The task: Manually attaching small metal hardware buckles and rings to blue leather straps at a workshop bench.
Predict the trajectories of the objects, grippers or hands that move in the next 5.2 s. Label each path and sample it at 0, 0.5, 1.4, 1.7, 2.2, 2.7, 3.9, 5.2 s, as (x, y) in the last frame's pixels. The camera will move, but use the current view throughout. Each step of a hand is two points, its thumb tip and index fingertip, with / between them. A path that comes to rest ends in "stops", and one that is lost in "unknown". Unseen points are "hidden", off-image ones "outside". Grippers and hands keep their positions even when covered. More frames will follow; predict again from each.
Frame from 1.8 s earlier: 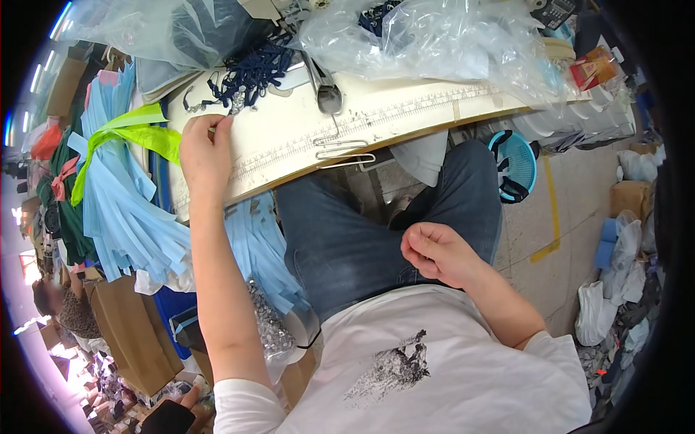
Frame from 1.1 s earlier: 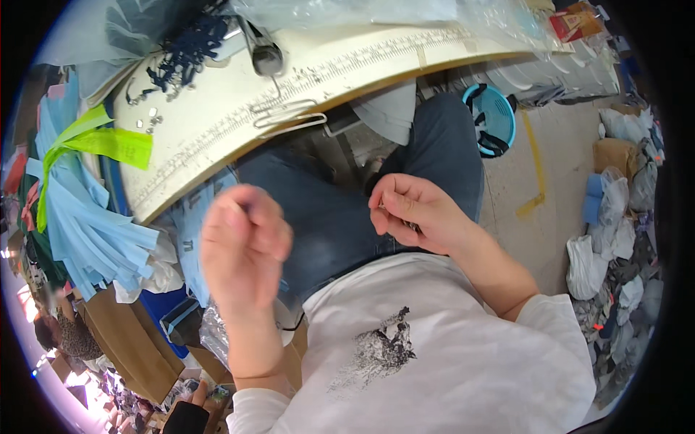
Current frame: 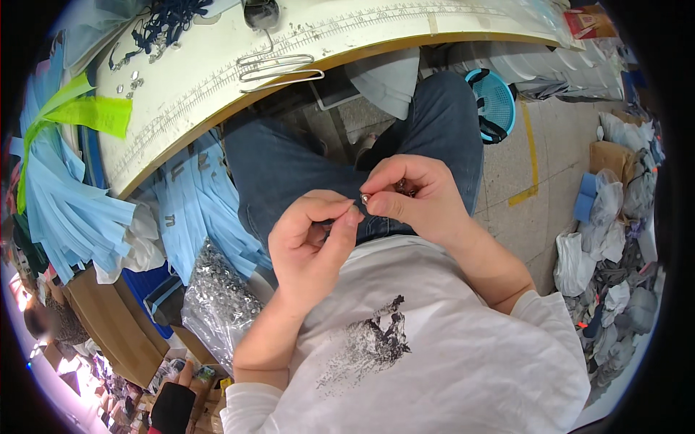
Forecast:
handful of small metal buckles: (404, 186) (403, 188) (405, 195) (404, 198) (399, 197) (402, 198) hidden (404, 206)
right hand: (372, 206)/(368, 191) (369, 211)/(365, 195) (376, 213)/(366, 200) (372, 211)/(365, 202) (370, 210)/(362, 198) (371, 214)/(363, 200) (374, 188)/(373, 188) (370, 201)/(369, 190)

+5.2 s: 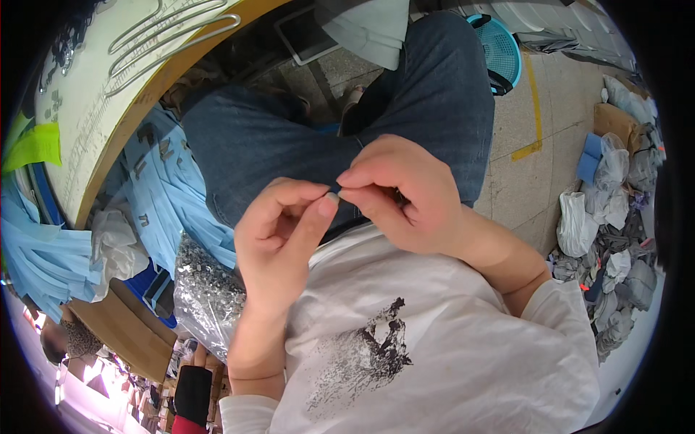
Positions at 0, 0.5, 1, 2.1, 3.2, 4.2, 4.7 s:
short navy blue strap: (335, 189) (335, 187) hidden (331, 177) (313, 172) hidden hidden
handful of small metal buckles: (400, 196) (397, 197) (384, 171) hidden hidden hidden hidden
left hand: (332, 209)/(326, 193) (332, 207)/(327, 189) (332, 208)/(327, 189) (318, 200)/(306, 182) (309, 191)/(293, 182) (132, 134)/(127, 124) (94, 26)/(93, 28)
right hand: (352, 190)/(349, 178) (356, 183)/(347, 172) (342, 195)/(341, 170) (356, 143)/(344, 159) (336, 129)/(333, 154) unknown

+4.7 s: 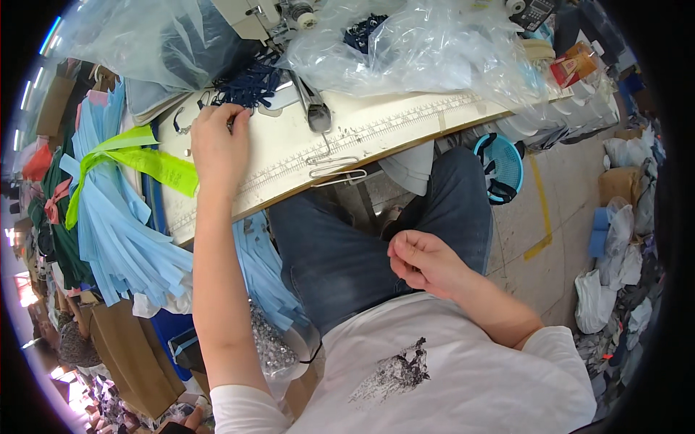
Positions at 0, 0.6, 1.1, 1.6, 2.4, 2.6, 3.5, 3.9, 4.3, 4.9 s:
short navy blue strap: hidden (309, 219) (370, 259) (383, 264) (377, 258) (377, 259) (378, 262) (382, 273) (380, 255) (383, 255)
small silver metal buckle: hidden (397, 250) (392, 253) (388, 256) (384, 259) (381, 261) (371, 266) (373, 274) (374, 269) (374, 262)
left hand: (244, 113)/(239, 113) (294, 220)/(303, 203) (371, 269)/(368, 257) (380, 272)/(372, 268) (376, 271)/(368, 258) (385, 267)/(380, 255) (376, 273)/(372, 255) (384, 279)/(375, 269) (375, 270)/(371, 260) (377, 270)/(372, 254)
right hand: (400, 240)/(391, 254) (404, 243)/(391, 248) (401, 244)/(390, 248) (398, 257)/(392, 252) (391, 264)/(385, 255) (390, 255)/(389, 251) (395, 259)/(394, 248) (394, 275)/(392, 266) (392, 257)/(393, 251) (392, 263)/(397, 253)

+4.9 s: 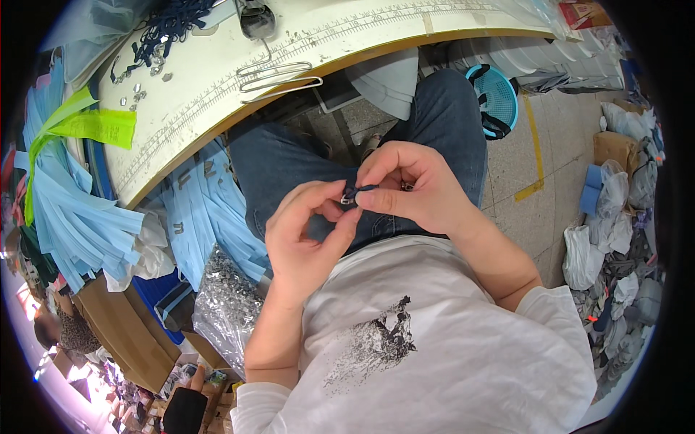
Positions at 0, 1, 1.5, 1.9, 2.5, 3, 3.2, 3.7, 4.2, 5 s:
short navy blue strap: (356, 191) (338, 187) (312, 165) (312, 167) outside hidden hidden hidden hidden hidden
small silver metal buckle: (345, 200) (326, 213) (294, 178) (301, 194) hidden hidden hidden hidden hidden hidden
short navy blue strap: hidden hidden hidden hidden hidden hidden hidden (103, 29) (273, 176) (347, 188)
handful of small metal buckles: (406, 186) (407, 166) (407, 147) hidden hidden hidden (390, 202) (389, 201) (389, 201) hidden
left hand: (350, 210)/(342, 191) (338, 220)/(325, 204) (314, 183)/(285, 153) (316, 196)/(293, 180) (295, 165)/(279, 138) (196, 30)/(191, 19) (199, 33)/(200, 26) (89, 33)/(97, 29) (288, 177)/(265, 156) (343, 197)/(339, 184)
right hand: (367, 202)/(373, 188) (355, 151)/(356, 148) (335, 146)/(338, 130) (333, 134)/(338, 125) unknown

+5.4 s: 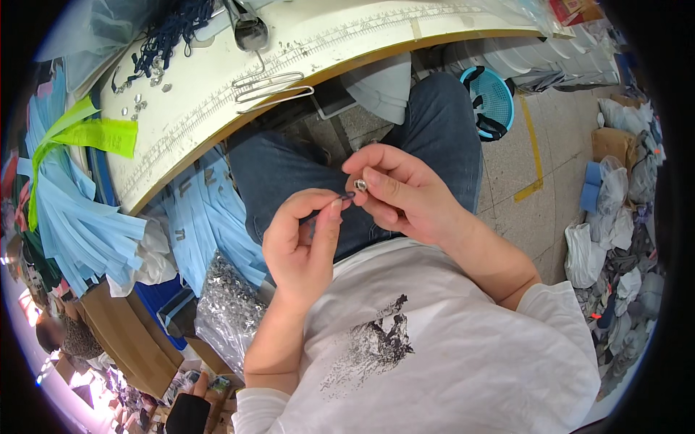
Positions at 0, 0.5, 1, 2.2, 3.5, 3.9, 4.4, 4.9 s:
short navy blue strap: (329, 206) (344, 202) (343, 203) (339, 204) (336, 212) (349, 195) stops
small silver metal buckle: (361, 186) (354, 196) (348, 200) (350, 195) (334, 214) hidden hidden hidden
handful of small metal buckles: hidden hidden (389, 192) (388, 184) hidden (400, 192) (395, 179) (387, 183)
left hand: (335, 207)/(335, 196) (336, 210)/(332, 201) (338, 213)/(335, 206) (342, 212)/(335, 200) (341, 220)/(329, 209) (348, 217)/(345, 197) (342, 215)/(338, 200) (340, 213)/(334, 199)
right hand: (372, 170)/(348, 176) (362, 197)/(348, 187) (358, 209)/(345, 191) (359, 204)/(354, 191) (356, 219)/(347, 213) (364, 194)/(360, 188) (360, 200)/(357, 184) (358, 201)/(355, 193)

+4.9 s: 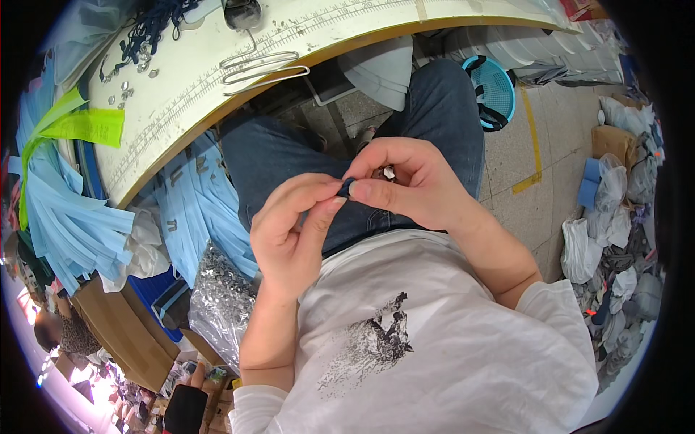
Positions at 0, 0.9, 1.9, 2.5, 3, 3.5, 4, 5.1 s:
short navy blue strap: hidden hidden hidden hidden (133, 20) (134, 20) (220, 166) (337, 191)
small silver metal buckle: hidden hidden hidden hidden hidden hidden (376, 170) (359, 176)
left hand: (338, 203)/(332, 189) (343, 215)/(333, 196) (175, 44)/(163, 43) (168, 32)/(160, 37) (125, 28)/(125, 21) (116, 17)/(124, 13) (176, 118)/(190, 78) (335, 203)/(329, 188)
right hand: (357, 191)/(354, 182) (364, 148)/(357, 157) (379, 133)/(365, 140) (371, 166)/(360, 177) (372, 167)/(357, 180) (369, 169)/(356, 184) (387, 156)/(366, 163) (370, 179)/(358, 169)

